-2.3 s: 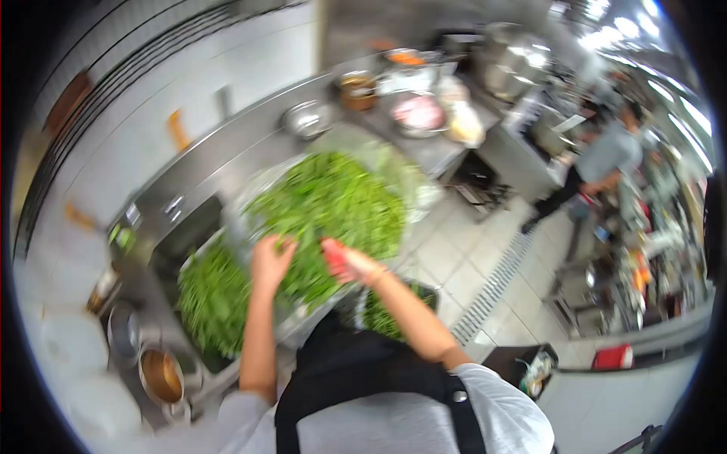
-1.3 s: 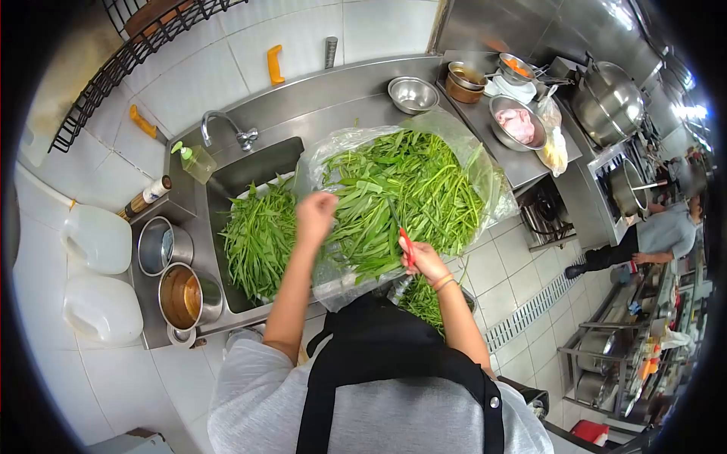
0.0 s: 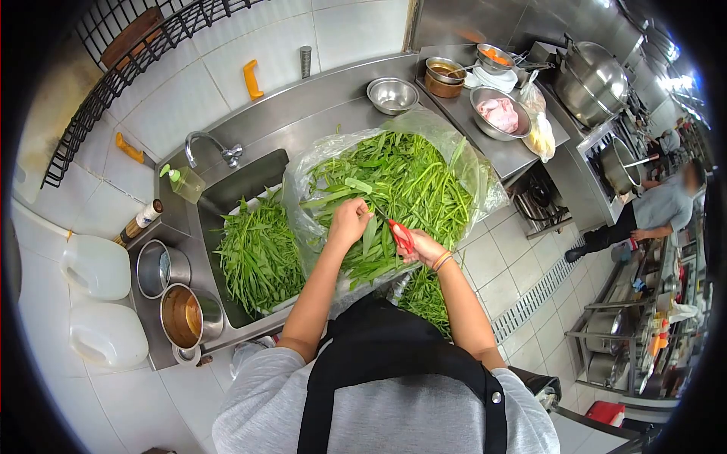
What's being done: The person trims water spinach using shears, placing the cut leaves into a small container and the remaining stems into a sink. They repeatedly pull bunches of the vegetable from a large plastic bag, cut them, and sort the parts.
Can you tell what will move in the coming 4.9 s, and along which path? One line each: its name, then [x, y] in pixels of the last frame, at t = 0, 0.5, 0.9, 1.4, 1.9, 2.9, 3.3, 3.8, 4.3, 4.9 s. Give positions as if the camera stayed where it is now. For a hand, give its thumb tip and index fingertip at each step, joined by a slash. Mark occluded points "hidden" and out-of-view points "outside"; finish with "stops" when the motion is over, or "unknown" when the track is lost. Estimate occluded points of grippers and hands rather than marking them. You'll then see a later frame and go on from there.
red-handled shears: [395, 229] [430, 241] [460, 253] [446, 182] [434, 182] [461, 309] [451, 274] [422, 244] [422, 235] [432, 230]
small bunch of water spinach: hidden hidden [414, 182] [375, 181] [385, 186] [384, 211] [326, 212] hidden hidden hidden
left hand: [371, 213]/[363, 212] [389, 212]/[373, 199] [429, 197]/[407, 181] [359, 175]/[349, 174] [394, 197]/[390, 189] [387, 216]/[377, 204] [330, 207]/[323, 201] [391, 209]/[383, 205] [381, 220]/[375, 216] [356, 202]/[348, 196]
right hand: [396, 225]/[403, 244] [439, 243]/[425, 253] [464, 256]/[451, 267] [434, 188]/[449, 194] [424, 197]/[437, 194] [450, 315]/[461, 318] [442, 283]/[454, 284] [417, 244]/[422, 259] [423, 233]/[424, 253] [431, 227]/[436, 245]

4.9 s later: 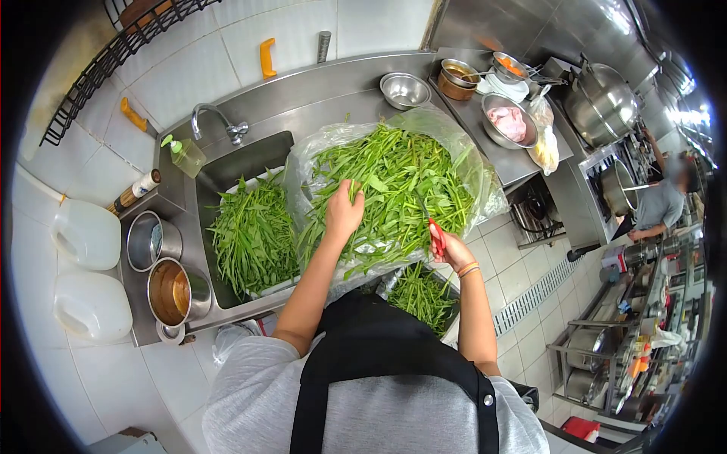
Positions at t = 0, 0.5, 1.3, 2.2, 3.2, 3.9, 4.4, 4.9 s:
red-handled shears: [433, 227] [432, 232] [428, 236] [389, 201] [402, 221] [417, 228] [409, 224] [415, 252]
leafy water spinach bunch: hidden hidden [364, 217] [345, 187] [347, 194] [369, 198] [369, 202] [368, 214]
left hand: [361, 192]/[353, 184] [398, 203]/[389, 191] [380, 224]/[365, 213] [357, 179]/[354, 176] [354, 186]/[347, 182] [385, 202]/[378, 187] [384, 197]/[382, 193] [375, 218]/[380, 214]
right hand: [433, 225]/[435, 243] [429, 232]/[434, 246] [428, 241]/[429, 252] [383, 202]/[393, 220] [401, 223]/[401, 239] [418, 233]/[416, 245] [406, 229]/[408, 245] [421, 255]/[414, 271]

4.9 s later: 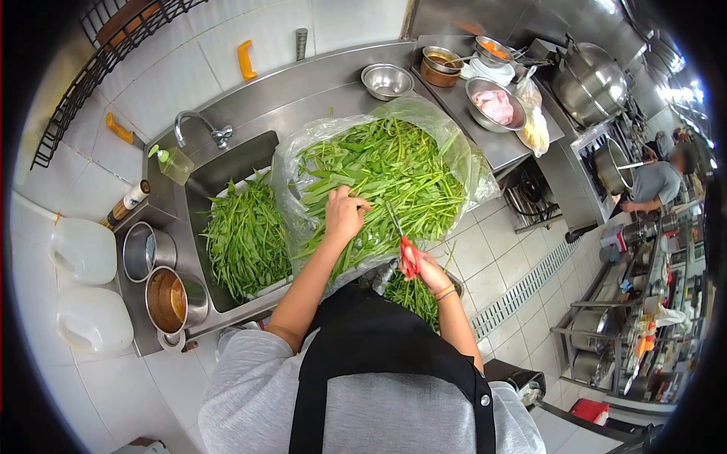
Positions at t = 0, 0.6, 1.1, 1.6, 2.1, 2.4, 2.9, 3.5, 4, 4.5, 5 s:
red-handled shears: [404, 243] [397, 245] [402, 241] [400, 251] [398, 243] [396, 238] [416, 241] [408, 257] [413, 254] [437, 256] [477, 305]
leafy water spinach bunch: [354, 208] [353, 211] [340, 209] [358, 217] [353, 213] [360, 217] [360, 227] [354, 224] [279, 218] [257, 227] hidden
leafy water spinach bunch: hidden hidden hidden hidden hidden hidden hidden hidden hidden [380, 206] [422, 214]
left hand: [362, 211]/[366, 207] [365, 215]/[359, 210] [339, 197]/[342, 184] [370, 220]/[366, 216] [365, 211]/[360, 206] [372, 218]/[367, 211] [375, 223]/[374, 225] [369, 223]/[360, 217] [273, 182]/[267, 182] [368, 184]/[359, 172] [416, 216]/[415, 208]
right hand: [410, 245]/[404, 262] [396, 248]/[398, 264] [399, 246]/[403, 261] [400, 257]/[400, 268] [402, 245]/[397, 261] [396, 243]/[400, 258] [414, 243]/[414, 259] [414, 260]/[406, 273] [413, 262]/[409, 271] [439, 262]/[433, 274] [474, 314]/[467, 320]

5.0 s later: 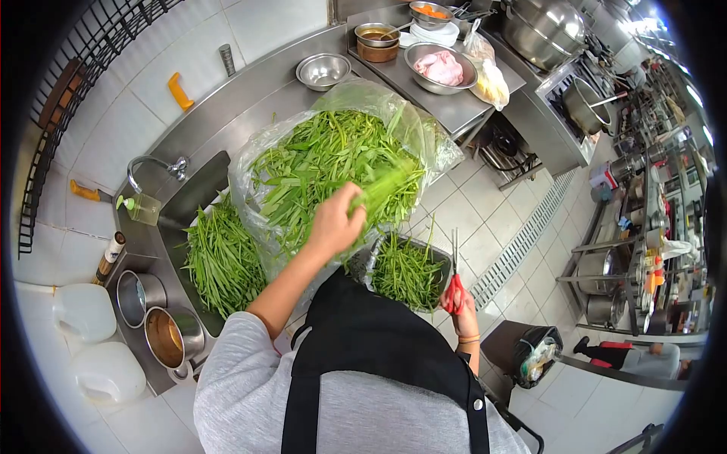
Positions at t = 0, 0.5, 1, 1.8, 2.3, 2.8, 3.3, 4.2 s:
red-handled shears: [456, 281] [468, 283] [379, 250] [411, 157] [399, 161] [393, 164] [388, 175] [389, 195]
leafy water spinach bunch: [366, 202] [350, 206] [331, 222] [219, 238] [215, 254] hidden hidden hidden
long-stemmed water spinach bunch: hidden hidden hidden hidden [367, 188] [368, 197] [363, 202] [377, 207]
left hand: [361, 206]/[358, 197] [366, 215]/[358, 197] [344, 223]/[337, 220] [230, 221]/[220, 217] [354, 206]/[358, 192] [376, 214]/[375, 177] [352, 200]/[356, 181] [393, 224]/[374, 196]
right hand: [453, 292]/[449, 299] [466, 286]/[462, 296] [380, 254]/[380, 267] [409, 169]/[425, 169] [397, 178]/[413, 173] [393, 181]/[407, 172] [388, 192]/[399, 182] [391, 220]/[398, 198]

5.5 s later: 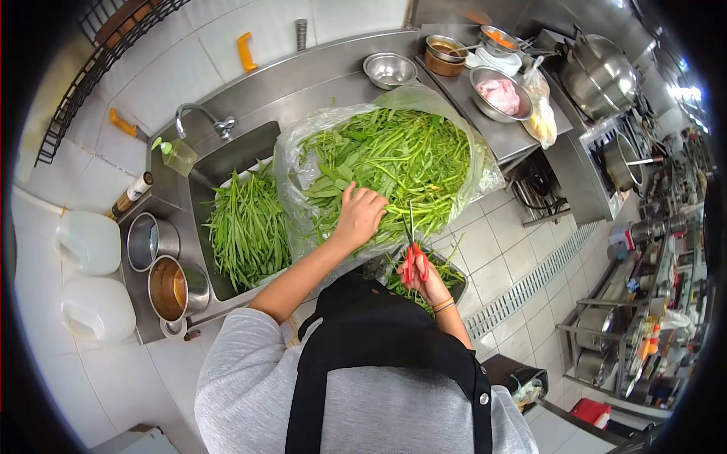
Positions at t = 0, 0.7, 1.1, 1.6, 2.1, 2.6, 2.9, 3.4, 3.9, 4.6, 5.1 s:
red-handled shears: [412, 250] [404, 250] [399, 242] [427, 191] [454, 213] [453, 277] [444, 293] [466, 219] [452, 287] [405, 236] [406, 229]
long-stemmed water spinach bunch: [381, 211] [358, 209] [334, 208] [241, 220] [241, 220] hidden hidden hidden hidden hidden hidden
handful of cut spinach stems: hidden hidden [421, 210] [419, 208] [427, 246] [454, 269] [423, 280] hidden hidden hidden hidden
handful of cut spinach stems: hidden hidden hidden hidden hidden hidden [423, 227] [430, 235] [426, 274] hidden hidden
handful of water spinach stalks: hidden hidden hidden hidden hidden hidden hidden hidden [402, 186] [379, 185] [379, 190]
left hand: [383, 212]/[384, 205] [360, 208]/[359, 202] [345, 200]/[342, 195] [277, 202]/[263, 189] [402, 192]/[406, 183] [401, 204]/[407, 199] [424, 239]/[428, 224] [427, 273]/[426, 260] [413, 179]/[412, 174] [379, 183]/[381, 179] [380, 187]/[380, 184]
right hand: [420, 255]/[403, 267] [414, 251]/[402, 267] [400, 252]/[398, 260] [421, 209]/[439, 204] [442, 230]/[453, 224] [447, 287]/[458, 284] [437, 300]/[445, 301] [452, 226]/[463, 227] [445, 293]/[451, 298] [411, 238]/[400, 255] [401, 231]/[403, 243]

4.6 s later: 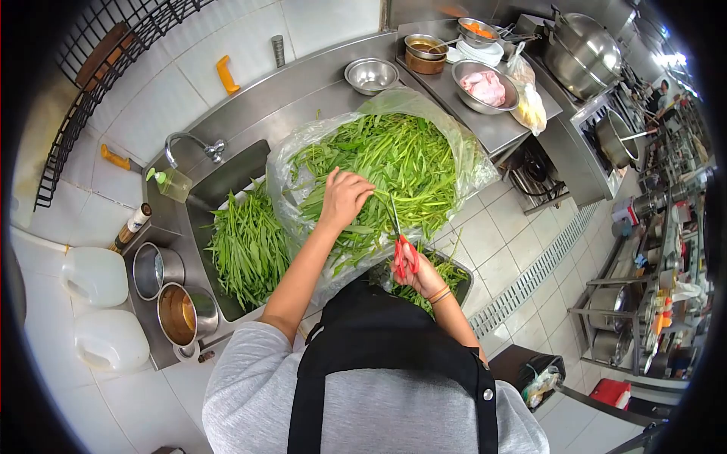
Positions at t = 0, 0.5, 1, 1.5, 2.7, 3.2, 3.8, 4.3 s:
red-handled shears: [401, 242] [402, 235] [421, 216] [399, 202] [462, 287] [435, 209] [414, 169] [505, 217]
handful of water spinach stalks: [369, 195] [369, 200] [370, 195] [385, 209] [442, 275] [415, 278] hidden hidden
large bunch of water spinach: hidden hidden hidden hidden hidden [416, 191] [396, 193] [480, 214]
left hand: [370, 192]/[371, 188] [371, 197]/[370, 194] [356, 157]/[355, 145] [370, 206]/[374, 200] [364, 184]/[357, 182] [374, 199]/[364, 188] [358, 197]/[353, 194] [363, 177]/[352, 175]
right hand: [407, 243]/[398, 262] [397, 238]/[401, 249] [413, 223]/[419, 234] [402, 217]/[412, 211] [457, 297]/[466, 296] [419, 213]/[433, 214] [408, 186]/[419, 181] [495, 233]/[510, 221]

